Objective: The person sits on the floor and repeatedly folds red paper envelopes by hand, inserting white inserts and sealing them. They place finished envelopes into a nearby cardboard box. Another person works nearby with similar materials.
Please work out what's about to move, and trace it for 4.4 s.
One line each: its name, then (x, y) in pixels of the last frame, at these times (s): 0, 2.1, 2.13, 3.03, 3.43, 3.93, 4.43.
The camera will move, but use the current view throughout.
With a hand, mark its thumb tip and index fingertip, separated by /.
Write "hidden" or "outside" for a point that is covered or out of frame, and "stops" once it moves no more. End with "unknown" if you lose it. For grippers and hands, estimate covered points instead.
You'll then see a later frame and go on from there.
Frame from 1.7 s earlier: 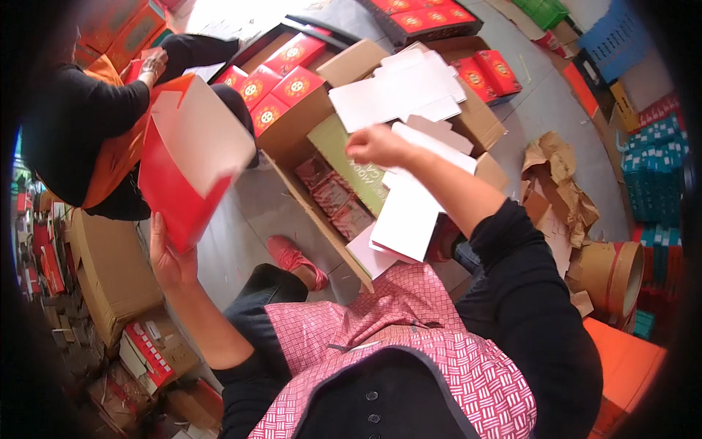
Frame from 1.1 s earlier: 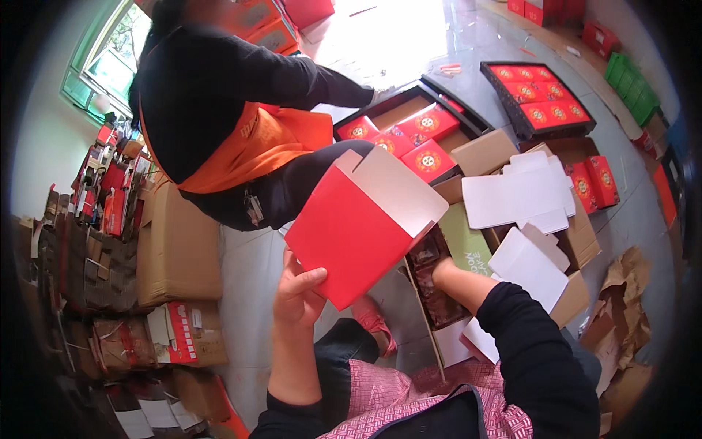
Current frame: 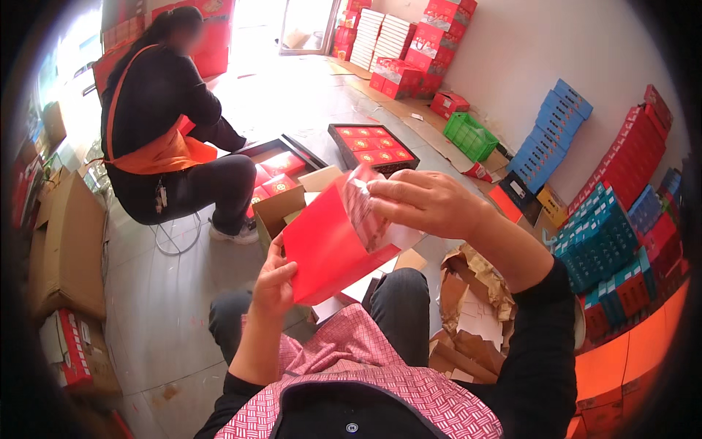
red gift box with round emblem: (342, 239) (334, 332) (334, 332) (337, 335) (340, 338) (337, 339) (333, 340)
left hand: (295, 264)/(290, 229) (325, 324)/(314, 306) (324, 324)/(315, 307) (317, 322)/(311, 321) (340, 318)/(332, 310) (333, 316)/(326, 299) (327, 330)/(314, 321)
right hand: (396, 217)/(376, 203) (333, 311)/(319, 304) (333, 311)/(319, 304) (357, 300)/(349, 296) (351, 303)/(345, 300) (354, 308)/(346, 306) (355, 305)/(346, 312)

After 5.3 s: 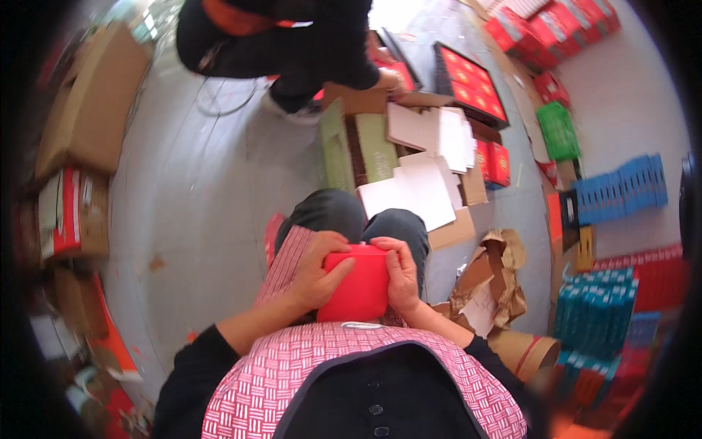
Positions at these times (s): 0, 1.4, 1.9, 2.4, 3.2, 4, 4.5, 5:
red gift box with round emblem: (355, 283) (408, 173) (436, 102) (405, 54) (406, 66) (406, 66) hidden hidden
left hand: (351, 262)/(347, 250) (382, 166)/(380, 169) (381, 129)/(374, 129) (386, 147)/(386, 141) (384, 141)/(390, 138) (364, 124)/(370, 124) (358, 126)/(363, 126) (399, 175)/(410, 151)
right hand: (391, 251)/(380, 245) (418, 202)/(409, 197) (445, 117)/(437, 115) (415, 53)/(412, 55) (398, 119)/(406, 119) (368, 227)/(384, 215) (376, 231)/(377, 230) (447, 236)/(452, 232)

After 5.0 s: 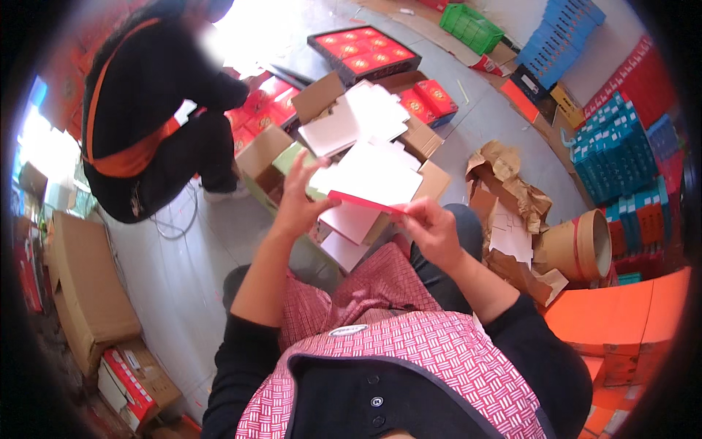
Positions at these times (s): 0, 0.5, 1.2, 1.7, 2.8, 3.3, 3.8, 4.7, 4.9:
red and white folding box blank: (371, 179) (479, 258) (472, 286) (446, 286) (420, 284) (404, 289) (400, 290) (393, 290) (392, 290)
left hand: (332, 195)/(325, 169) (381, 268)/(384, 254) (399, 295)/(380, 260) (408, 284)/(397, 262) (404, 290)/(392, 269) (392, 280)/(394, 275) (392, 283)/(382, 269) (391, 287)/(380, 271) (391, 291)/(383, 278)
right hand: (406, 218)/(408, 212) (419, 235)/(398, 242) (425, 251)/(403, 254) (414, 261)/(399, 257) (418, 264)/(403, 254) (414, 267)/(398, 256) (417, 263)/(400, 255) stops

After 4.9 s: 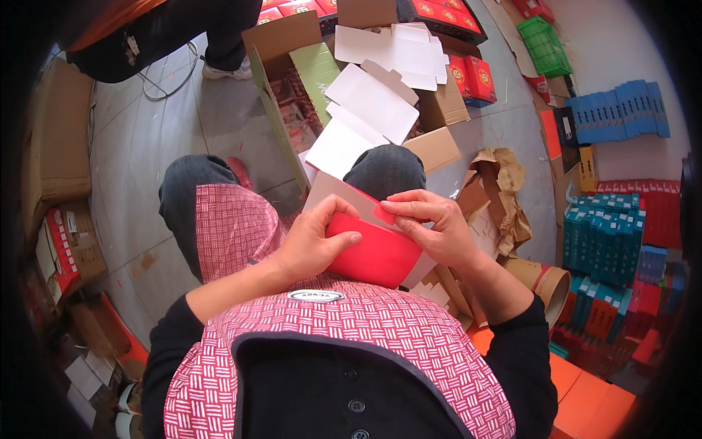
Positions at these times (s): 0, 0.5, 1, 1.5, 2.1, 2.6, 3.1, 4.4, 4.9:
left hand: (354, 237)/(352, 219) (351, 244)/(350, 234) (361, 235)/(351, 207) (367, 229)/(375, 218) (374, 237)/(381, 230) (375, 209)/(380, 208) (381, 217)/(386, 215) (365, 232)/(358, 215) (365, 233)/(358, 220)
right hand: (403, 220)/(387, 205) (399, 228)/(391, 211) (397, 228)/(406, 225) (399, 230)/(400, 221) (396, 229)/(396, 232) (400, 166)/(393, 190) (391, 212)/(386, 203) (394, 221)/(382, 198) (395, 218)/(382, 197)

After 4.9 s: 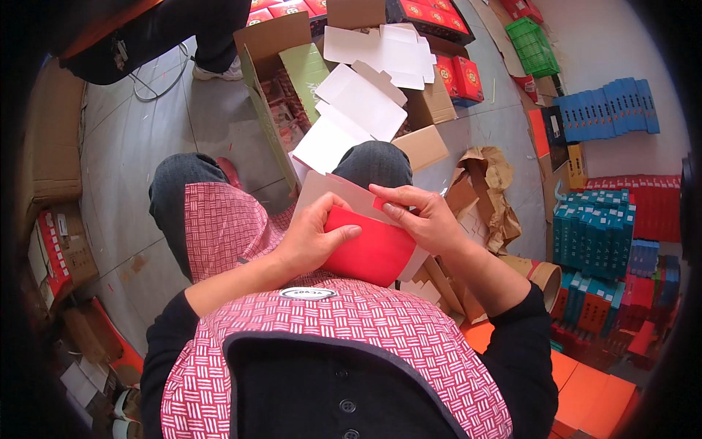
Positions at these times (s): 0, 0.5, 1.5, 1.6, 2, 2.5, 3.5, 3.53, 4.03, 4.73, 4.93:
left hand: (355, 228)/(347, 216) (358, 227)/(361, 222) (360, 223)/(364, 217) (360, 222)/(365, 215) (364, 218)/(365, 203) (376, 215)/(378, 205) (365, 224)/(360, 205) (365, 225)/(360, 207) (360, 223)/(352, 213) (361, 224)/(367, 220) (362, 226)/(368, 222)
right hand: (385, 212)/(371, 191) (389, 219)/(372, 200) (395, 212)/(382, 191) (397, 205)/(385, 189) (397, 198)/(385, 188) (395, 197)/(381, 188) (387, 213)/(377, 193) (388, 214)/(377, 193) (387, 215)/(376, 195) stops

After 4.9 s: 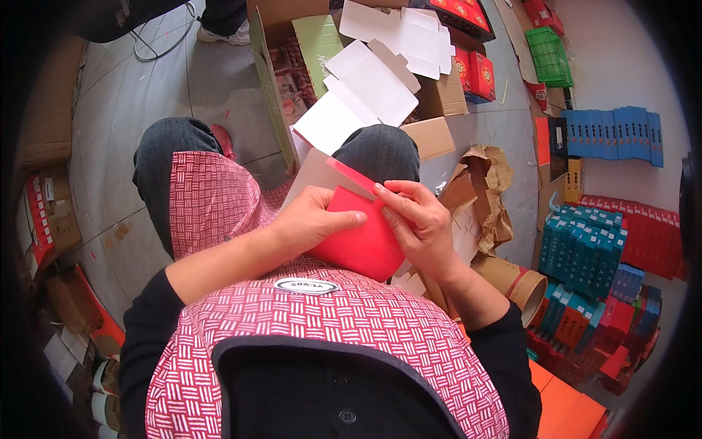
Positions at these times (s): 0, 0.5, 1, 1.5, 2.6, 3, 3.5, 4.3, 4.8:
right hand: (387, 211)/(379, 188) (384, 216)/(375, 194) (386, 219)/(374, 196) (398, 215)/(384, 186) (393, 222)/(378, 206) (388, 228)/(373, 211) (393, 222)/(379, 205) stops

